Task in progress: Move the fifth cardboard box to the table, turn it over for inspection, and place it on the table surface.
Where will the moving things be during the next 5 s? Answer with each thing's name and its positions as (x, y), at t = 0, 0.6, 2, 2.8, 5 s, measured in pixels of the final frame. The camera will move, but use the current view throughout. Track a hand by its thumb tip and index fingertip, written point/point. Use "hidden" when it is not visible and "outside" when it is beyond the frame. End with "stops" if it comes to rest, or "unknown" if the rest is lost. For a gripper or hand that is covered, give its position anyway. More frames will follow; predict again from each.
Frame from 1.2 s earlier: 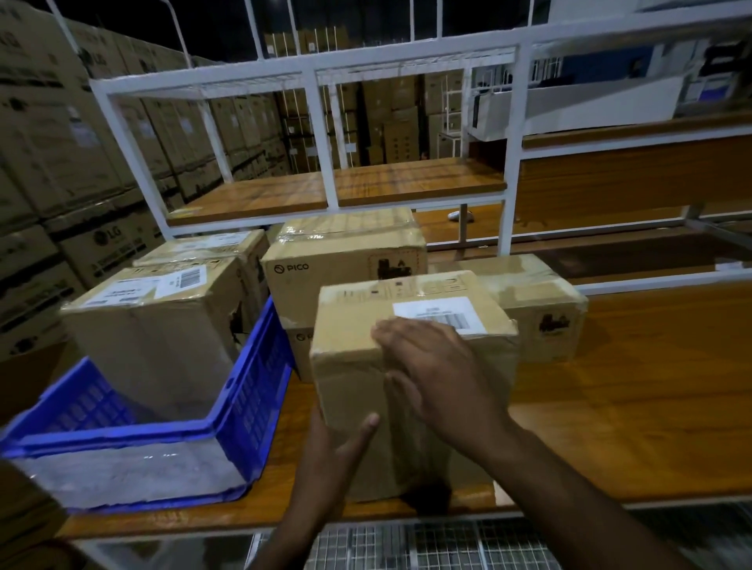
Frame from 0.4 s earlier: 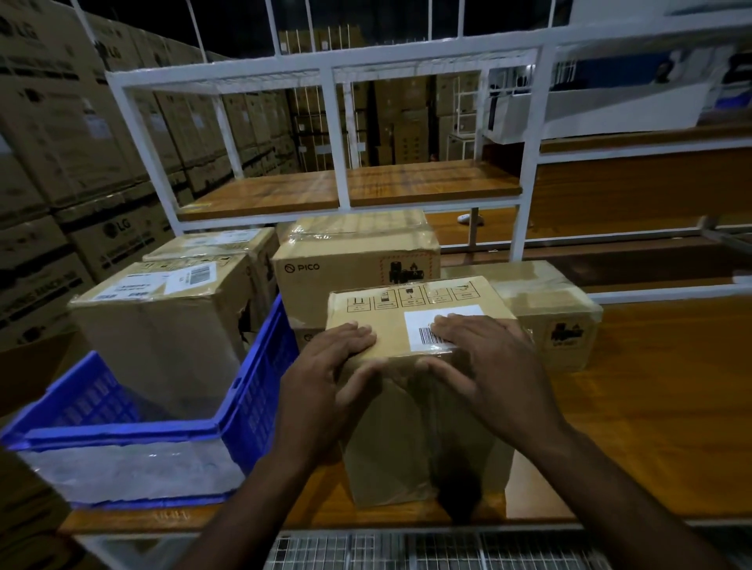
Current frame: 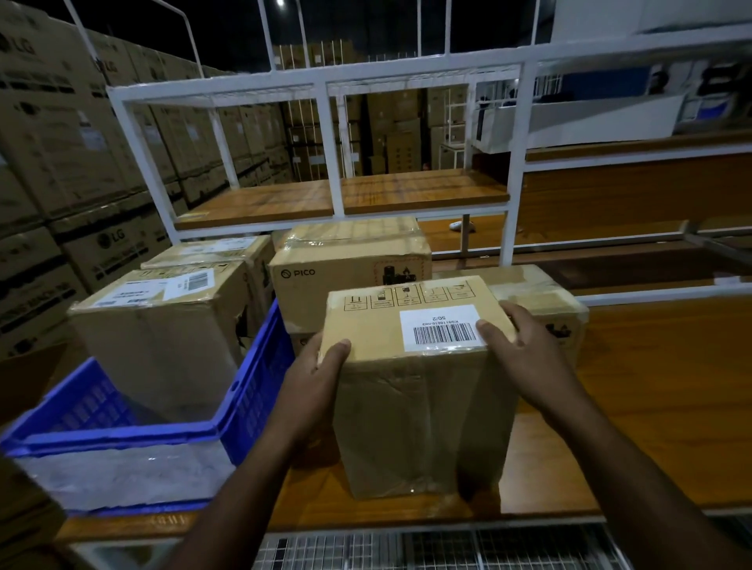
taped cardboard PICO box with barcode labels: (421, 382) (434, 447) (429, 379) (422, 388) hidden
left hand: (342, 342)/(341, 322) (376, 432)/(317, 357) (384, 439)/(348, 383) (389, 386)/(373, 335) unknown
right hand: (481, 322)/(494, 295) (490, 454)/(551, 347) (488, 414)/(523, 344) (479, 390)/(477, 324) unknown

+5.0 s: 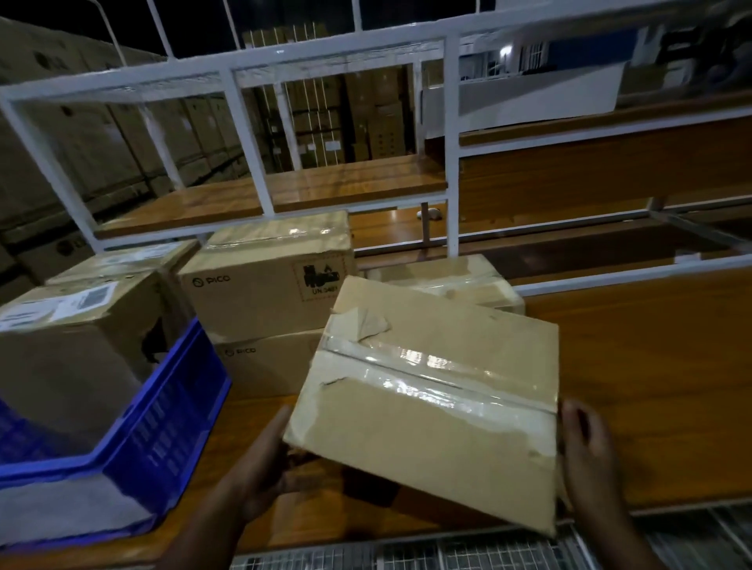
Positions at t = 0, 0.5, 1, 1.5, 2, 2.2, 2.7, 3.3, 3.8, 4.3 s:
taped cardboard PICO box with barcode labels: hidden hidden hidden (448, 257) (442, 252) (441, 251) (438, 251) (433, 251) stops

